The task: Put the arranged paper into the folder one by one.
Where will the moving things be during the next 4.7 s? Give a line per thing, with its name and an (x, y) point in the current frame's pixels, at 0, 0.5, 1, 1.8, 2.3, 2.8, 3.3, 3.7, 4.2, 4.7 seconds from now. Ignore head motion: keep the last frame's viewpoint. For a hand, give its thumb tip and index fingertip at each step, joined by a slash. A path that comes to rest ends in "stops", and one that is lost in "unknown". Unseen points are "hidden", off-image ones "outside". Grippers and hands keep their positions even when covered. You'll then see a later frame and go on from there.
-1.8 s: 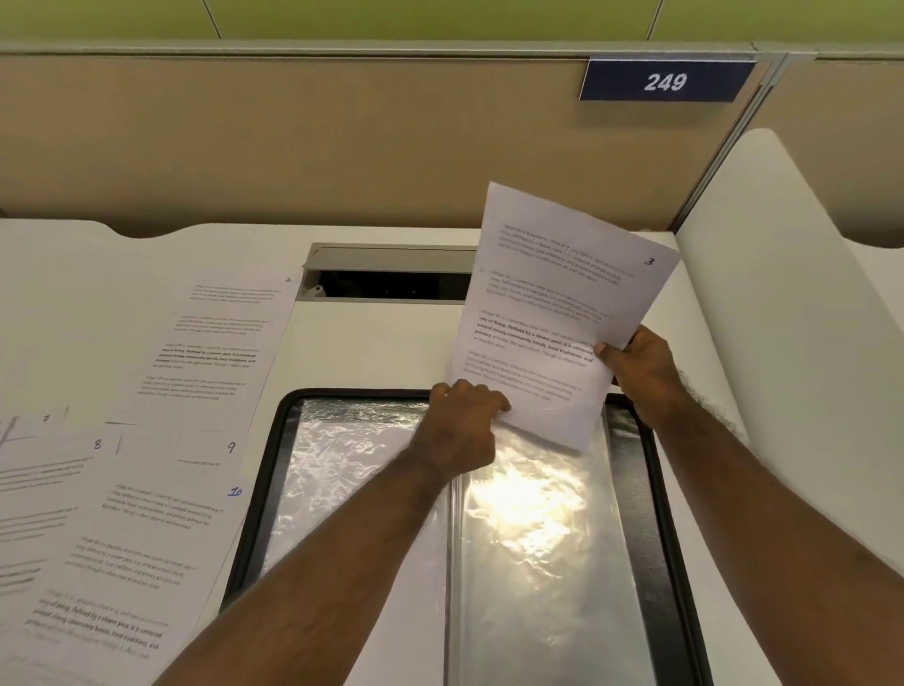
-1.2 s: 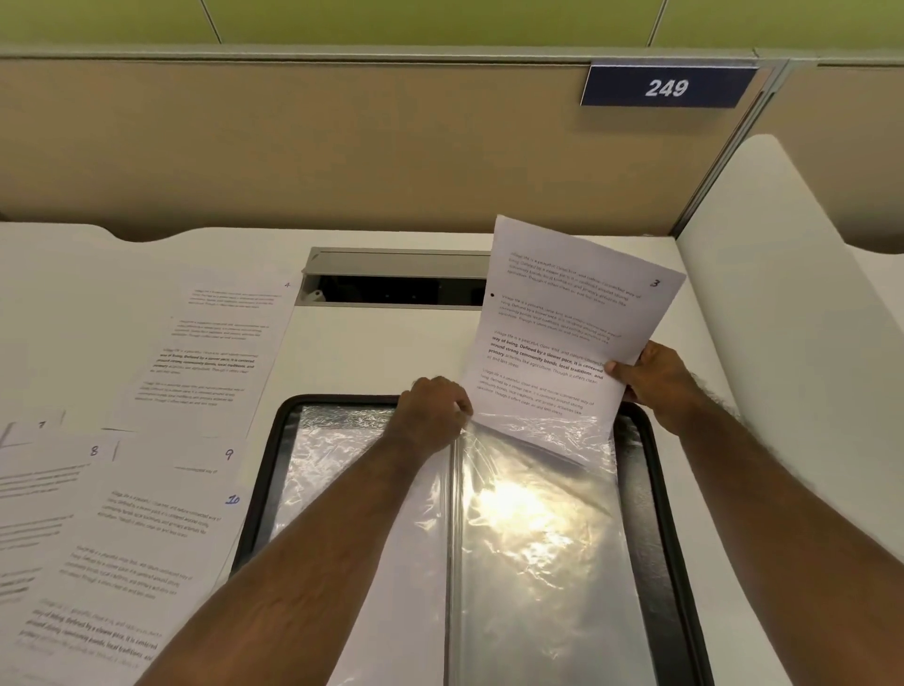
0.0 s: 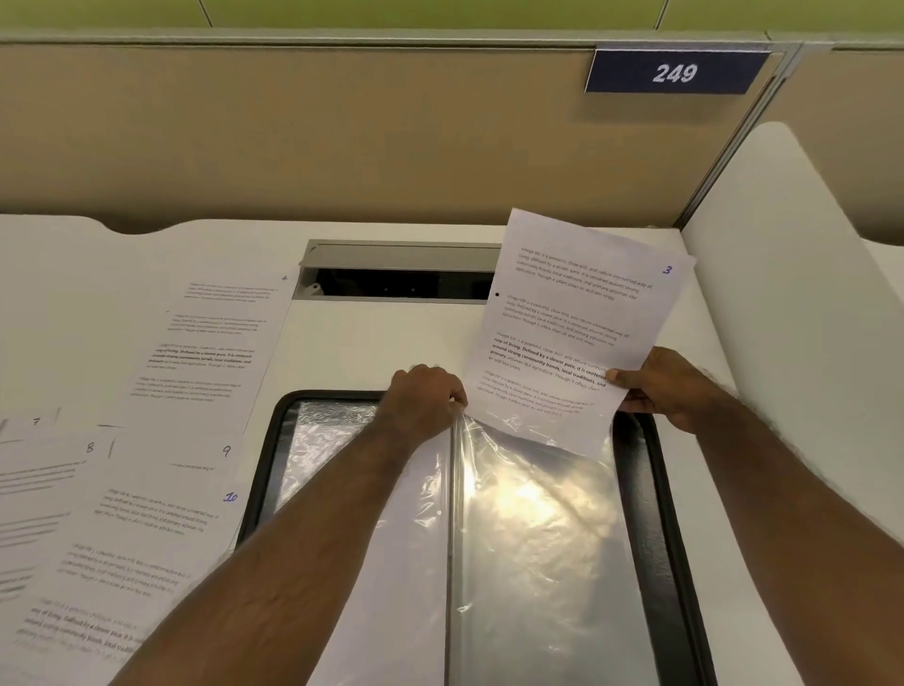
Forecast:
printed sheet numbered 3: (565, 334) (568, 328) (569, 333) (555, 350) (549, 365) (539, 377) (533, 398) (538, 433) (539, 475) (544, 517)
left hand: (459, 398)/(463, 402) (453, 403)/(460, 408) (453, 404)/(456, 410) (472, 405)/(469, 409) (467, 396)/(464, 402) (496, 419)/(494, 412) (481, 407)/(480, 410) (481, 398)/(479, 402) (478, 397)/(476, 404) (473, 398)/(473, 404)
right hand: (605, 377)/(603, 356) (604, 377)/(601, 357) (601, 377)/(600, 361) (588, 383)/(584, 361) (598, 391)/(593, 372) (584, 389)/(577, 369) (584, 360)/(585, 360) (593, 406)/(594, 401) (590, 416)/(604, 414) (582, 402)/(571, 392)

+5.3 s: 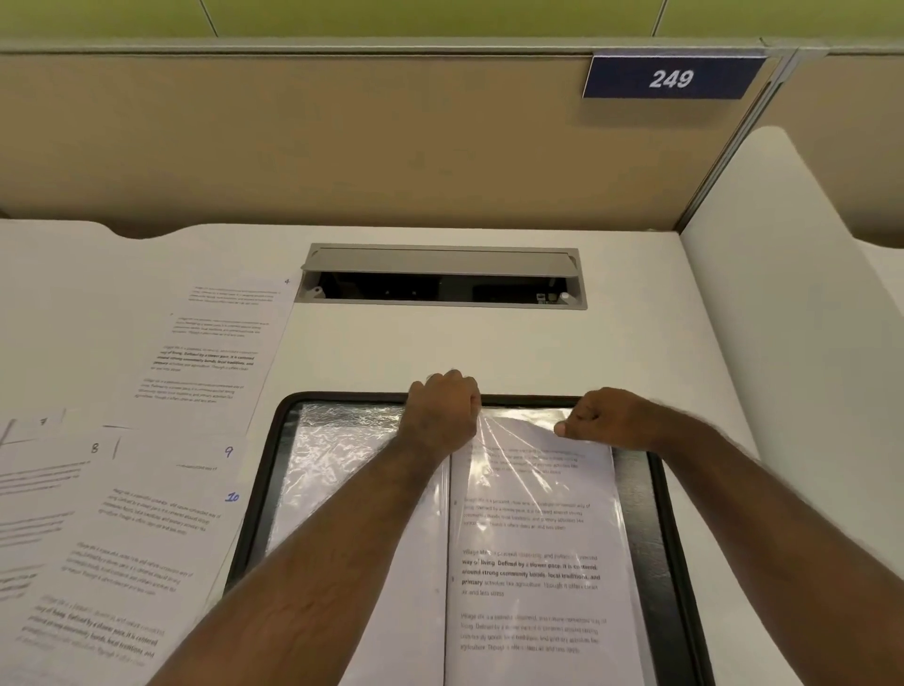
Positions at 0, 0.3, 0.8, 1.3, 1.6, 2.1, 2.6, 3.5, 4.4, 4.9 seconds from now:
printed sheet numbered 3: (541, 552) (542, 553) (542, 555) (542, 562) (548, 570) (537, 578) (400, 592) (357, 561) stops
printed sheet numbered 4: (210, 351) (210, 351) (210, 351) (210, 351) (210, 351) (210, 351) (210, 351) (210, 351) (210, 348) (162, 323)
clear plastic sleeve: (542, 546) (543, 549) (544, 551) (544, 555) (548, 567) (537, 579) (397, 595) (339, 569) (357, 548) (357, 548)
left hand: (469, 396)/(472, 404) (470, 402)/(474, 410) (466, 399)/(465, 406) (459, 423)/(463, 415) (453, 517)/(458, 510) (462, 625)/(466, 600) (314, 608)/(363, 576) (197, 515)/(192, 472) (146, 404)/(115, 379) (81, 398)/(79, 384)
right hand: (551, 427)/(594, 441) (566, 441)/(566, 425) (562, 432)/(551, 419) (598, 497)/(590, 493) (624, 612)/(593, 600) (622, 565)/(543, 566) (430, 668)/(414, 601) (252, 568)/(302, 498) (191, 457)/(223, 415) (214, 393)/(276, 365)

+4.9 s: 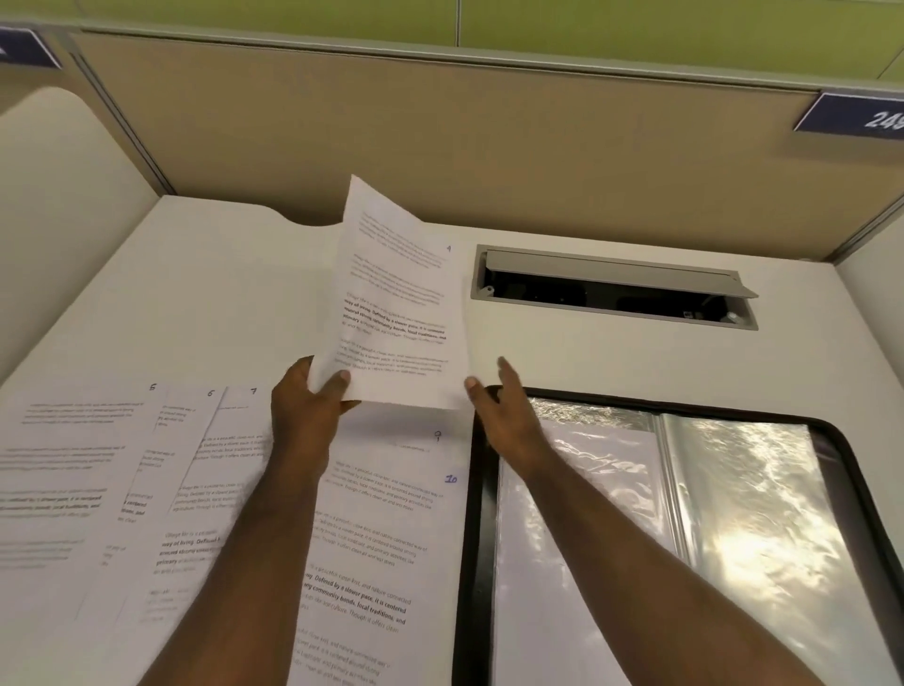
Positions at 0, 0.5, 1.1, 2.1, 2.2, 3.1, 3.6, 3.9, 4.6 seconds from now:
printed sheet numbered 4: (395, 308) (584, 420) (887, 329) (846, 336) (851, 328) (709, 327) (744, 348) (743, 347) (724, 363)
left hand: (344, 372)/(333, 358) (525, 508)/(521, 483) (695, 436)/(690, 392) (692, 419)/(693, 420) (698, 429)/(701, 425) (706, 434)/(711, 428) (683, 419)/(681, 426) (674, 415)/(675, 418) (669, 415)/(672, 421)
right hand: (467, 378)/(500, 357) (639, 436)/(628, 421) outside (900, 395)/(903, 379) (900, 388)/outside (789, 359)/(786, 342) (825, 379)/(819, 357) (822, 384)/(814, 362) (799, 386)/(789, 368)

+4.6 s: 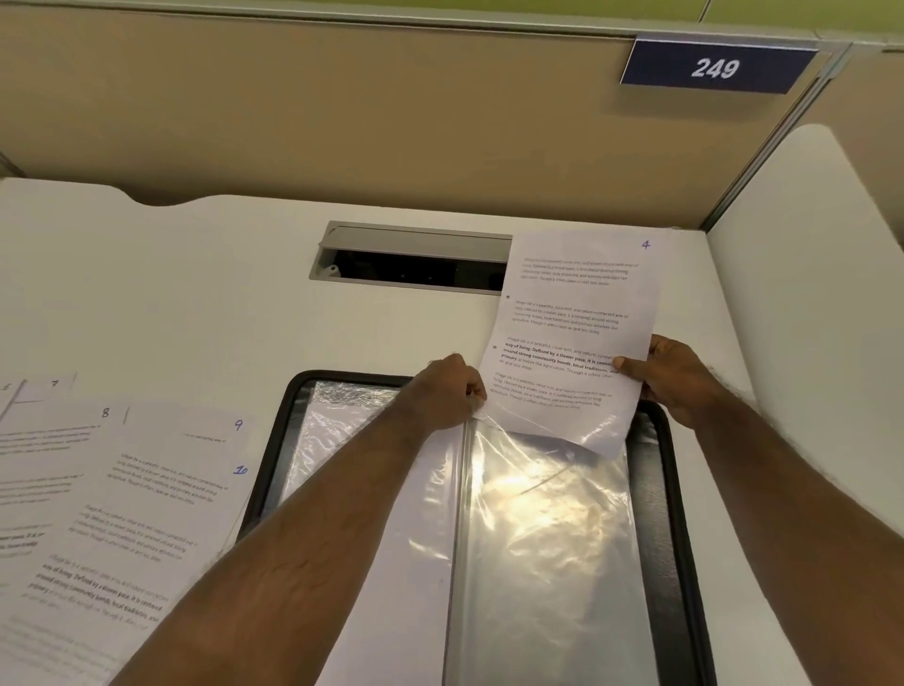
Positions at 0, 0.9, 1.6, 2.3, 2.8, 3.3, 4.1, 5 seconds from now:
printed sheet numbered 4: (568, 339) (551, 388) (545, 412) (545, 455) (546, 500) (544, 551) (546, 562) (359, 543)
clear plastic sleeve: (551, 540) (547, 542) (548, 539) (547, 549) (547, 552) (545, 552) (545, 564) (347, 552)
left hand: (476, 396)/(479, 403) (493, 399)/(493, 403) (509, 397)/(514, 406) (496, 393)/(507, 403) (498, 393)/(511, 402) (501, 390)/(515, 399) (468, 436)/(479, 419) (257, 489)/(294, 486)
right hand: (612, 363)/(611, 344) (590, 384)/(582, 372) (591, 363)/(589, 362) (593, 384)/(594, 376) (590, 382)/(582, 369) (563, 395)/(574, 422) (626, 469)/(581, 488) (304, 636)/(347, 564)

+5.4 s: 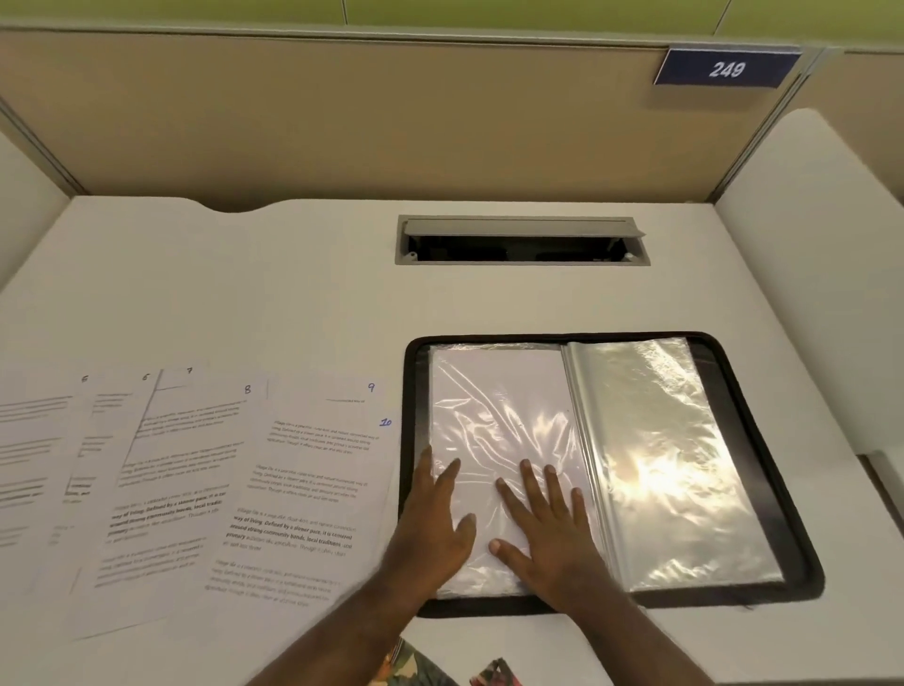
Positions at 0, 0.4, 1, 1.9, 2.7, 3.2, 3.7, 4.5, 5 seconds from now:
printed sheet numbered 5: (25, 474) (25, 474) (25, 474) (25, 474) (15, 482) outside (190, 363) (563, 387) (733, 276)
left hand: (477, 504)/(458, 447) (466, 538)/(457, 483) (452, 521)/(443, 470) (37, 496)/(15, 470) outside outside (64, 433)/(115, 390) (503, 420)/(501, 415) (580, 349)/(574, 332)
right hand: (493, 537)/(503, 474) (485, 535)/(500, 491) (480, 524)/(501, 487) (106, 508)/(158, 444) (15, 584)/(38, 522) (46, 527)/(74, 476) (277, 400)/(281, 391) (630, 374)/(620, 364) (780, 304)/(785, 294)

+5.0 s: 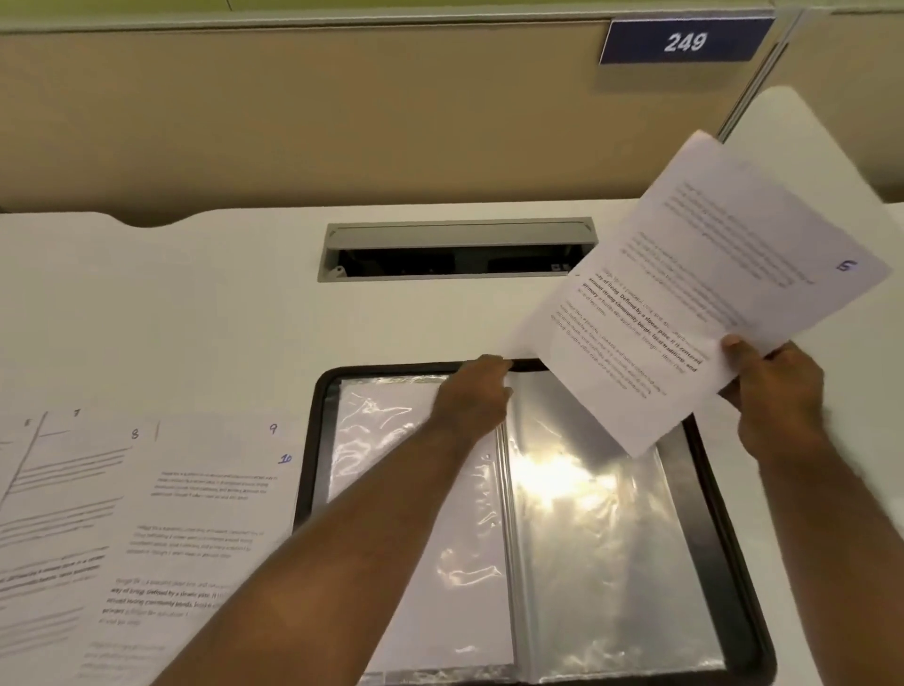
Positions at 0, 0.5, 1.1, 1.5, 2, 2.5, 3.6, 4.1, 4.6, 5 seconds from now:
printed sheet numbered 5: (685, 294) (701, 296) (703, 229) (667, 206) (594, 221) (577, 262) (592, 327) (586, 318) (574, 341) (571, 345)
left hand: (507, 382)/(505, 360) (527, 379)/(528, 360) (525, 374)/(528, 371) (523, 384)/(527, 386) (527, 378)/(537, 377) (534, 376)/(545, 374) (491, 370)/(497, 377) (495, 366)/(502, 370) (526, 369)/(525, 374) (496, 382)/(512, 382)
right hand: (729, 336)/(733, 325) (740, 338)/(746, 322) (731, 282)/(739, 265) (690, 259)/(698, 243) (629, 260)/(632, 251) (626, 276)/(625, 266) (628, 336)/(624, 319) (631, 327)/(616, 310) (597, 343)/(601, 331) (613, 343)/(609, 327)

